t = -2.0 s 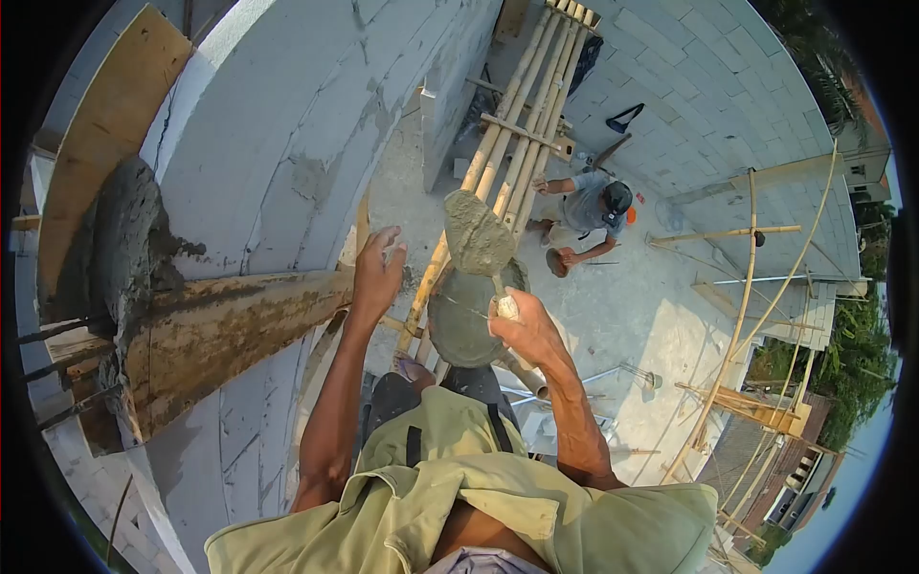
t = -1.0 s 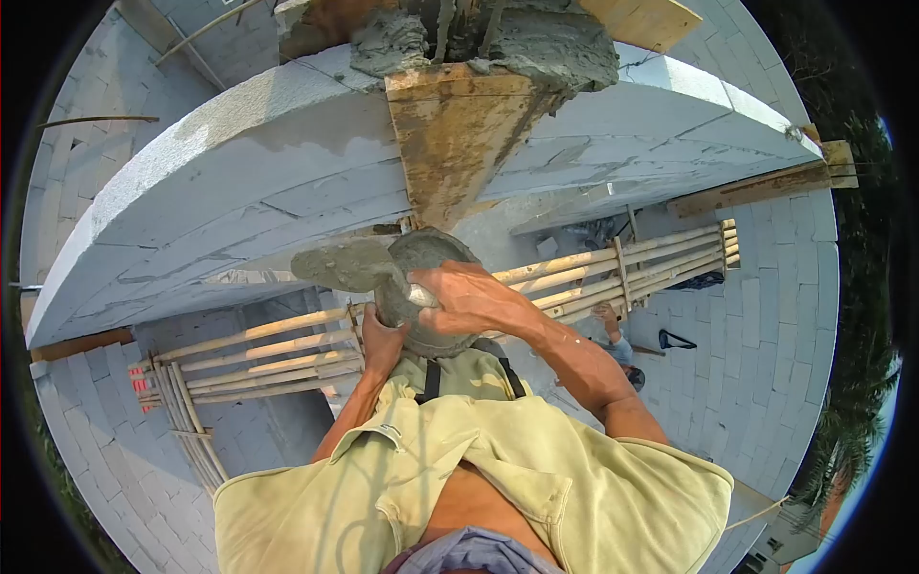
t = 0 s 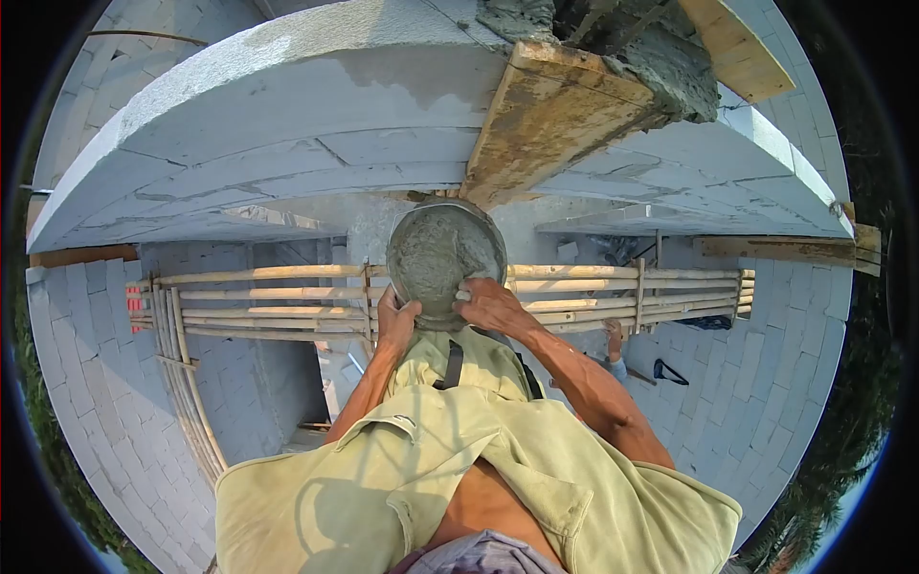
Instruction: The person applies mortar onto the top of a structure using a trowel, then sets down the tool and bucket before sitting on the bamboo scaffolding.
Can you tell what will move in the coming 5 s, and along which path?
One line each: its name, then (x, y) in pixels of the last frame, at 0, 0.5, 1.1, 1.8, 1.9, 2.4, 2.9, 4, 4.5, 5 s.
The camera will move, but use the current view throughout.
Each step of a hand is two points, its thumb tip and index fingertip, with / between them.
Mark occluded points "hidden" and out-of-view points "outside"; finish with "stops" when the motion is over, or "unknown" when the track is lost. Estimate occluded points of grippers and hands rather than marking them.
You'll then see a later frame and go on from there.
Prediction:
wooden-handled trowel: (451, 273) (453, 280) outside (566, 14) (605, 8) (481, 238) (463, 265) outside (485, 245) (436, 283)
mortar bucket: (444, 260) (455, 259) (464, 272) (454, 259) (452, 257) (440, 263) (438, 266) (440, 263) (444, 272) (437, 268)
right hand: (458, 304)/(463, 292) (477, 321)/(486, 303) (733, 43)/(690, 13) (666, 55)/(629, 58) (681, 52)/(652, 57) (534, 278)/(540, 263) (468, 290)/(470, 276) (752, 43)/(705, 13) (521, 281)/(529, 263) (459, 310)/(463, 298)

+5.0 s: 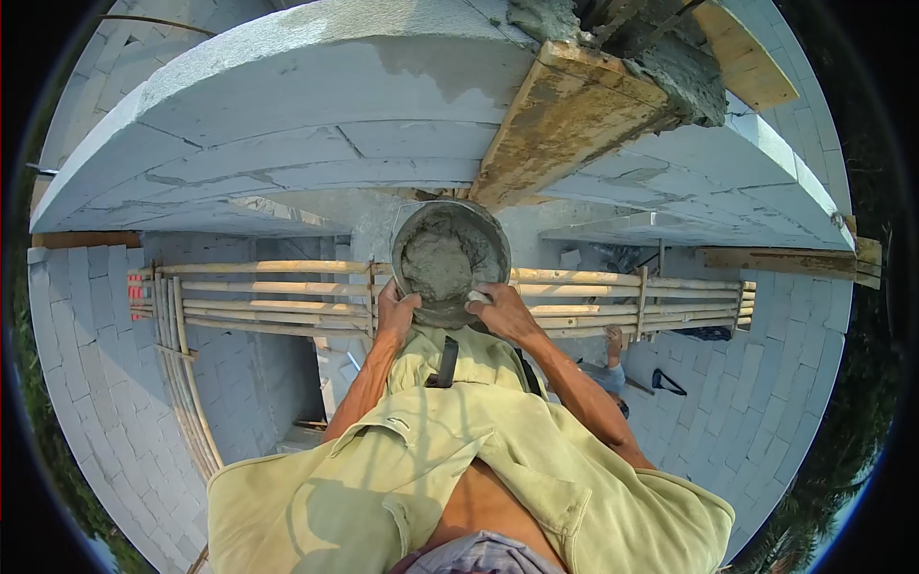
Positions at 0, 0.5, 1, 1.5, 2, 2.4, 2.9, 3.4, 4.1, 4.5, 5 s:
wooden-handled trowel: (448, 276) (457, 265) outside (492, 255) (468, 272) (453, 276) (675, 14) (694, 73) outside outside (745, 140)
mortar bucket: (449, 261) (443, 260) (444, 260) (456, 273) (454, 268) (442, 257) (436, 260) (412, 261) (394, 259) (380, 254) (385, 251)
left hand: (416, 295)/(417, 273) (410, 290)/(410, 271) (409, 290)/(408, 271) (420, 298)/(422, 274) (421, 300)/(423, 282) (410, 295)/(410, 276) (405, 294)/(403, 275) (381, 289)/(380, 277) (355, 266)/(364, 254) (345, 258)/(356, 246) (348, 261)/(359, 248)
right hand: (470, 303)/(474, 292) (509, 316)/(511, 303) (774, 67)/(753, 35) (533, 286)/(537, 269) (479, 291)/(482, 279) (492, 318)/(493, 306) (715, 88)/(677, 79) (682, 232)/(704, 172) (640, 128)/(679, 98) (598, 108)/(631, 112) (736, 242)/(764, 208)

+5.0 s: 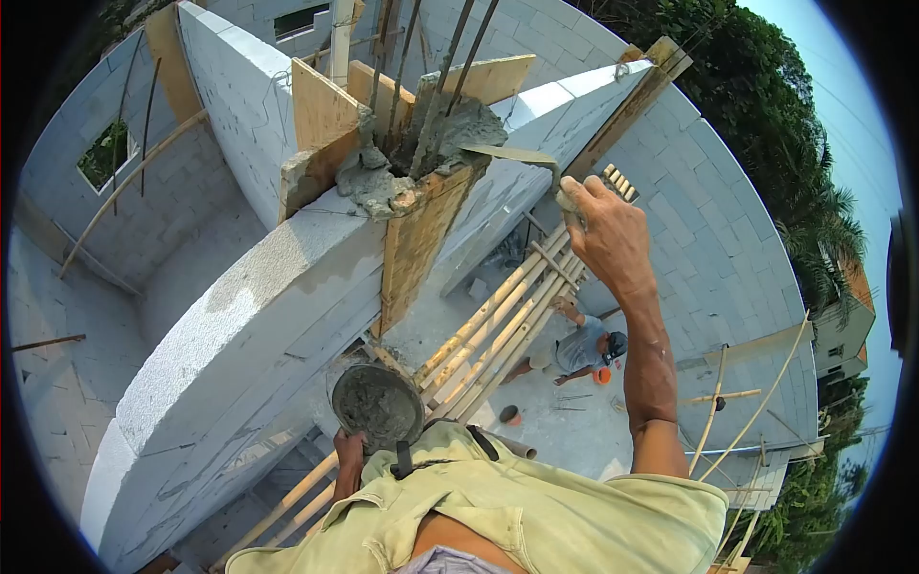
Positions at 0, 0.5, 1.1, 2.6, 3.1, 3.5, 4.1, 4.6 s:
wooden-handled trowel: (531, 158) (425, 366) (407, 393) (422, 251) (399, 414) (389, 424) (423, 189) (401, 382)
mortar bucket: (378, 406) (389, 404) (401, 403) (387, 406) (390, 406) (377, 410) (376, 406) (389, 410)
left hand: (362, 434)/(359, 420) (380, 432)/(373, 419) (394, 435)/(387, 418) (379, 442)/(372, 428) (385, 442)/(378, 428) (377, 451)/(368, 439) (375, 444)/(364, 432) (385, 443)/(376, 429)
right hand: (570, 213)/(569, 181) (473, 372)/(467, 355) (417, 399)/(423, 391) (508, 292)/(470, 294) (417, 417)/(420, 409) (418, 429)/(420, 428) (485, 212)/(450, 238) (451, 383)/(446, 367)

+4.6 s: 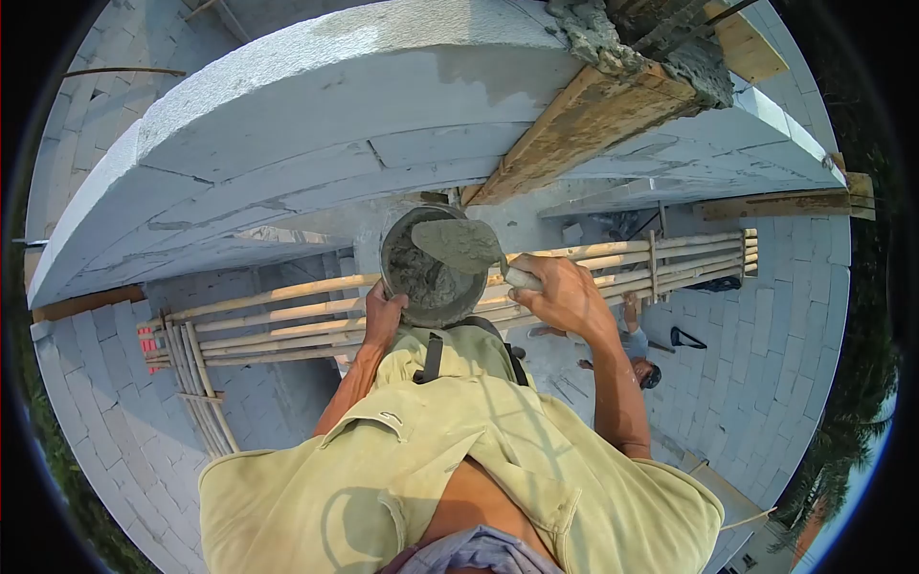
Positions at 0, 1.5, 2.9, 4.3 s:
wooden-handled trowel: (471, 247) (697, 34) (426, 296) (475, 277)
mortar bucket: (431, 270) (440, 264) (425, 272) (477, 256)
left hand: (403, 298)/(405, 279) (403, 291)/(406, 275) (390, 308)/(391, 291) (446, 249)/(431, 243)
right hand: (521, 286)/(526, 266) (753, 114)/(727, 106) (454, 328)/(457, 321) (487, 295)/(495, 290)

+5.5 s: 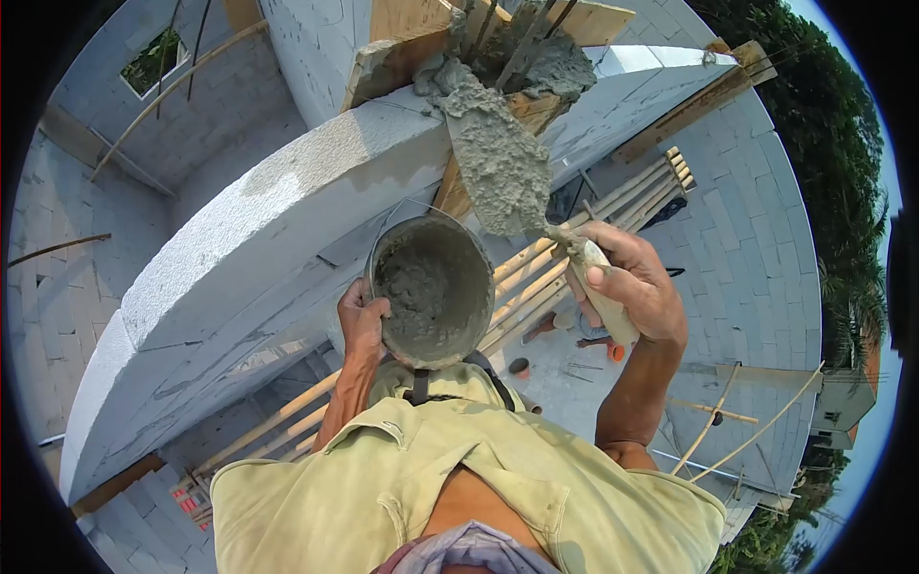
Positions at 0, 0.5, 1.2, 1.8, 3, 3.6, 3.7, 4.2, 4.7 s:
wooden-handled trowel: (514, 187) (474, 316) (467, 246) (501, 244) (453, 290) (553, 127) (536, 181) (494, 280) (514, 260)
mortar bucket: (429, 290) (477, 295) (430, 302) (442, 291) (449, 276) (439, 288) (440, 287) (487, 285) (488, 307)
left hand: (385, 304)/(380, 293) (444, 295)/(435, 295) (386, 289)/(377, 281) (395, 293)/(390, 281) (388, 287)/(384, 272) (388, 298)/(381, 287) (389, 298)/(382, 286) (445, 281)/(437, 278) (474, 266)/(468, 264)
right hand: (594, 266)/(562, 260) (491, 330)/(498, 321) (544, 327)/(531, 311) (569, 310)/(559, 294) (499, 345)/(503, 348) (642, 208)/(576, 196) (620, 269)/(572, 250) (508, 328)/(514, 315) (552, 289)/(549, 269)

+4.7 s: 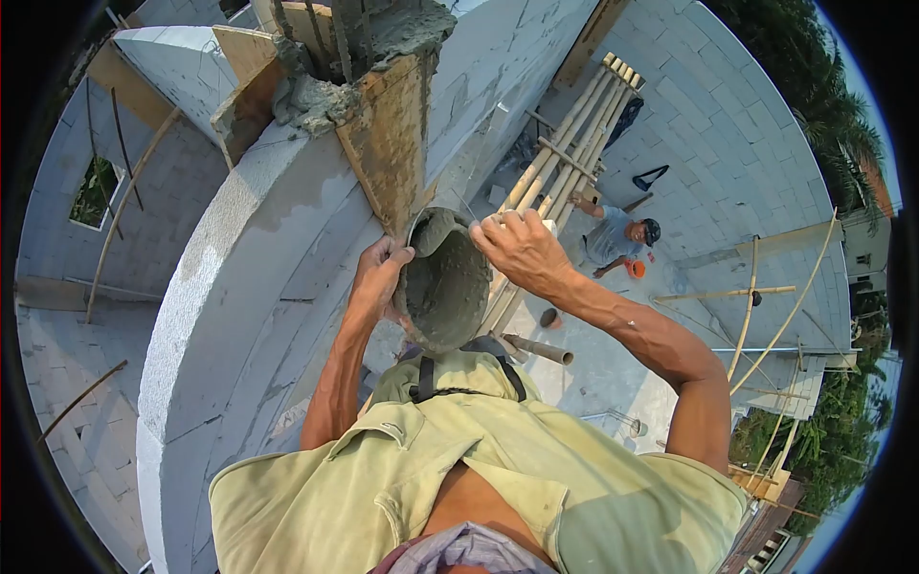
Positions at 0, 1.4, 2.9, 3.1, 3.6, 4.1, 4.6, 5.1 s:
wooden-handled trowel: (445, 227) (467, 238) (293, 57) (359, 100) (413, 253) (452, 231) (451, 264) (454, 302)
mortar bucket: (442, 281) (442, 255) (389, 265) (387, 262) (427, 244) (444, 248) (439, 249) (447, 258)
left hand: (412, 249)/(406, 249) (412, 247)/(396, 265) (328, 278)/(323, 284) (328, 277)/(323, 286) (380, 233)/(361, 250) (409, 242)/(390, 255) (423, 249)/(401, 259) (430, 273)/(403, 282)
right hand: (497, 238)/(483, 221) (475, 264)/(482, 248) (402, 47)/(330, 69) (480, 168)/(418, 163) (456, 293)/(455, 274) (470, 275)/(473, 254) (470, 297)/(473, 277) (475, 310)/(471, 312)

